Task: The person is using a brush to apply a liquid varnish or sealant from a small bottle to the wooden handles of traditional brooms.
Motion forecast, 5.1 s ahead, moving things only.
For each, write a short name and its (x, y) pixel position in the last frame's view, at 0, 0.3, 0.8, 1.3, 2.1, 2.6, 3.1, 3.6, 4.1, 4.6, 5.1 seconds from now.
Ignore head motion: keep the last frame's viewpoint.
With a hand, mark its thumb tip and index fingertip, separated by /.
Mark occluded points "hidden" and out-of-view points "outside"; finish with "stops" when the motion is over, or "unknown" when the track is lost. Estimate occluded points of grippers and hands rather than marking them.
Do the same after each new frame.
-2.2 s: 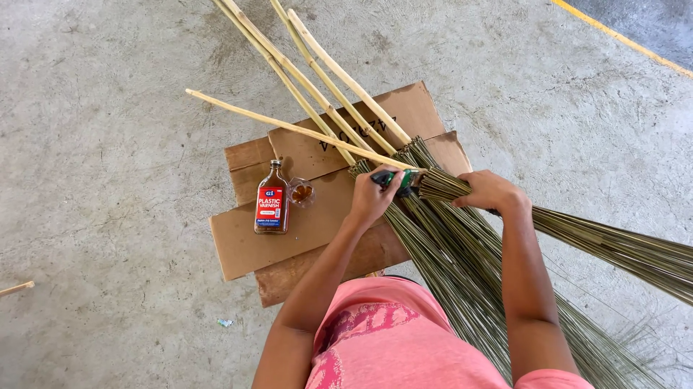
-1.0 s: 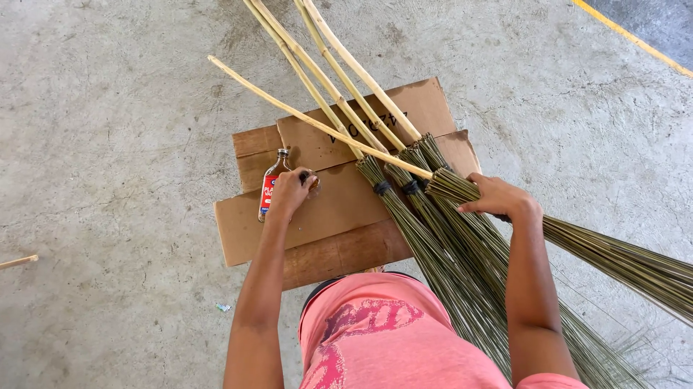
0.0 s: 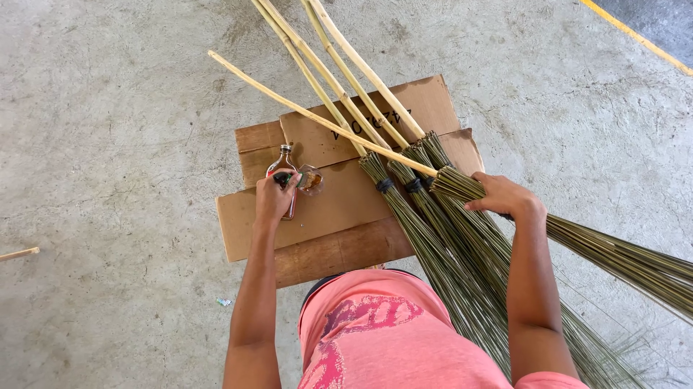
green and black paintbrush: (290, 179) (288, 172) (395, 164) (400, 164) (377, 156) (377, 148) (374, 153) (387, 158) (380, 154) (395, 146) (396, 140)
left hand: (300, 176)/(295, 175) (284, 166)/(286, 169) (390, 158)/(394, 160) (394, 159)/(396, 159) (392, 153)/(390, 155) (389, 144)/(386, 150) (386, 150)/(384, 151) (397, 155)/(396, 157) (389, 149)/(387, 153) (404, 148)/(399, 151) (397, 136)/(391, 142)

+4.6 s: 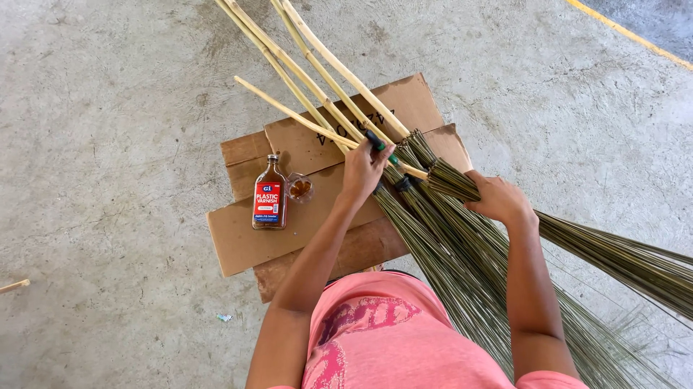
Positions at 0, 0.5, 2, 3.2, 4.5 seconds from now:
green and black paintbrush: (380, 146) (380, 140) (370, 159) (360, 139) (306, 129)
stick broom with thin curved wooden handle: (453, 183) (452, 184) (454, 197) (468, 200) (535, 228)
left hand: (389, 148)/(384, 151) (381, 136)/(376, 142) (385, 154)/(378, 154) (359, 133)/(353, 138) (312, 124)/(311, 131)
right hand: (465, 206)/(468, 176) (466, 208)/(470, 176) (458, 216)/(470, 188) (473, 227)/(481, 202) (543, 258)/(551, 231)

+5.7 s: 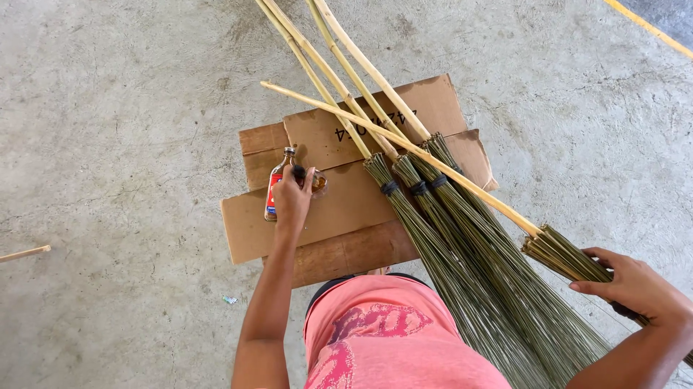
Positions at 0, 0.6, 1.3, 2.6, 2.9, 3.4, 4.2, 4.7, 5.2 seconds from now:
green and black paintbrush: (301, 175) (308, 179) (279, 182) (350, 112) (351, 109) (332, 112) (365, 124) (356, 119) (342, 111)
stick broom with thin curved wooden handle: (563, 255) (562, 257) (564, 253) (566, 252) (569, 254) (573, 257) (583, 282) (605, 296) (614, 297)
left hand: (312, 169)/(300, 176) (319, 174)/(307, 181) (278, 175)/(278, 182) (352, 104)/(350, 114) (351, 101)/(349, 111) (338, 105)/(332, 110) (369, 118)/(363, 123) (356, 112)/(352, 117) (347, 109)/(344, 105)
right hand: (568, 290)/(590, 262) (564, 292)/(587, 265) (566, 292)/(589, 261) (574, 286)/(593, 254) (576, 284)/(596, 252) (577, 290)/(601, 255) (590, 317)/(608, 282) (616, 340)/(630, 297) (628, 339)/(639, 294)

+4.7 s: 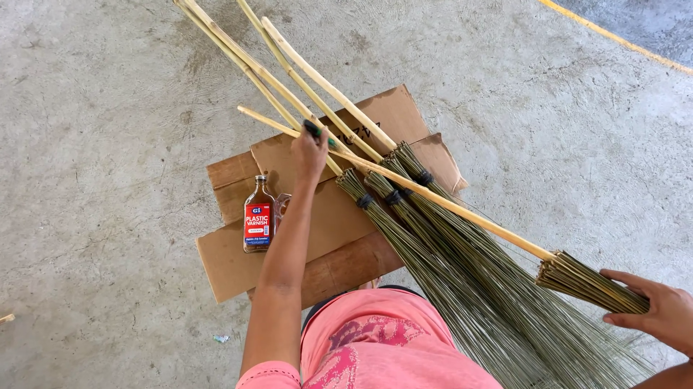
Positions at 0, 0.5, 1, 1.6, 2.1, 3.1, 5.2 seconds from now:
green and black paintbrush: (324, 136) (308, 130) (302, 138) (306, 145) (305, 142) (319, 134) (87, 273)
stick broom with thin curved wooden handle: (585, 282) (592, 281) (599, 274) (602, 287) (607, 288) (593, 188) (533, 95)
left hand: (323, 129)/(319, 135) (312, 128)/(308, 124) (305, 139)/(304, 138) (305, 143)/(304, 141) (304, 140)/(302, 140) (318, 135)/(319, 132) (97, 290)/(89, 276)
right hand: (600, 324)/(607, 280) (611, 322)/(615, 275) (620, 312)/(625, 273) (626, 321)/(632, 285) (625, 319)/(630, 293) (651, 197)/(649, 195) (515, 120)/(558, 104)

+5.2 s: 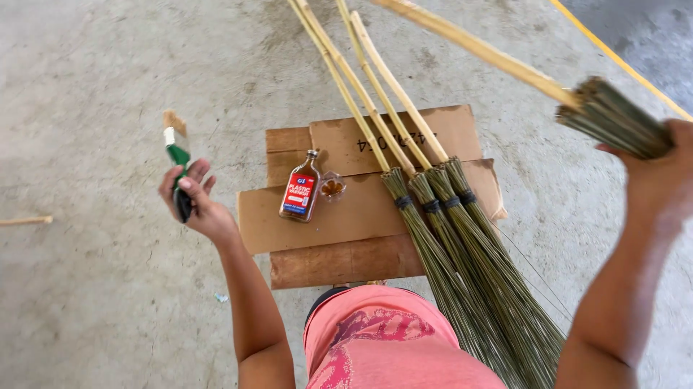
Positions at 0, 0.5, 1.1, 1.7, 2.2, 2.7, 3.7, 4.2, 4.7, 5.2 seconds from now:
green and black paintbrush: (179, 162) (167, 202) (226, 156) (361, 112) (455, 44) outside (349, 33) (260, 113) (223, 147) (223, 157)
stick broom with thin curved wooden handle: (612, 119) (543, 88) (640, 98) outside (566, 170) (508, 170) (541, 171) (567, 169) (515, 172) (499, 167)
left hand: (183, 178)/(178, 167) (164, 218)/(165, 209) (220, 171)/(219, 161) (354, 127)/(355, 113) (465, 35)/(467, 41) outside (386, 24)/(357, 26) (266, 102)/(260, 110) (216, 141)/(222, 148) (211, 153)/(214, 161)
right hand: (587, 139)/(635, 132) (538, 114)/(572, 105) unknown

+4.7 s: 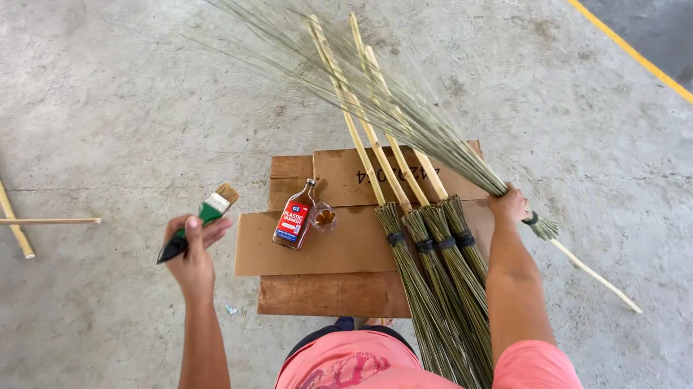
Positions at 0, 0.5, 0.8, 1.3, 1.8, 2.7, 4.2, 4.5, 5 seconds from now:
green and black paintbrush: (201, 220) (201, 229) (230, 229) (294, 218) (314, 226) (318, 234) (323, 236) (321, 237) (316, 240)
stick broom with thin curved wooden handle: (535, 221) (513, 214) (507, 211) (520, 259) stops
stick broom with straight wooden handle: (391, 225) (391, 225) (391, 225) (391, 225) (391, 225) (423, 343) (400, 306) (389, 275) (395, 273)
left hand: (192, 217)/(201, 220) (187, 228)/(194, 233) (219, 229)/(228, 218) (300, 209)/(300, 215) (322, 229)/(318, 225) (324, 236)/(324, 234) (327, 241)/(324, 236) (325, 244)/(325, 236) (322, 244)/(318, 240)
right hand: (486, 199)/(505, 185) (453, 184)/(472, 152) (443, 185)/(470, 138) (443, 210)/(456, 195) (381, 270)/(398, 236) (421, 360)/(444, 337) (395, 302)/(398, 278) (382, 253)/(391, 233) (388, 256)/(396, 238)

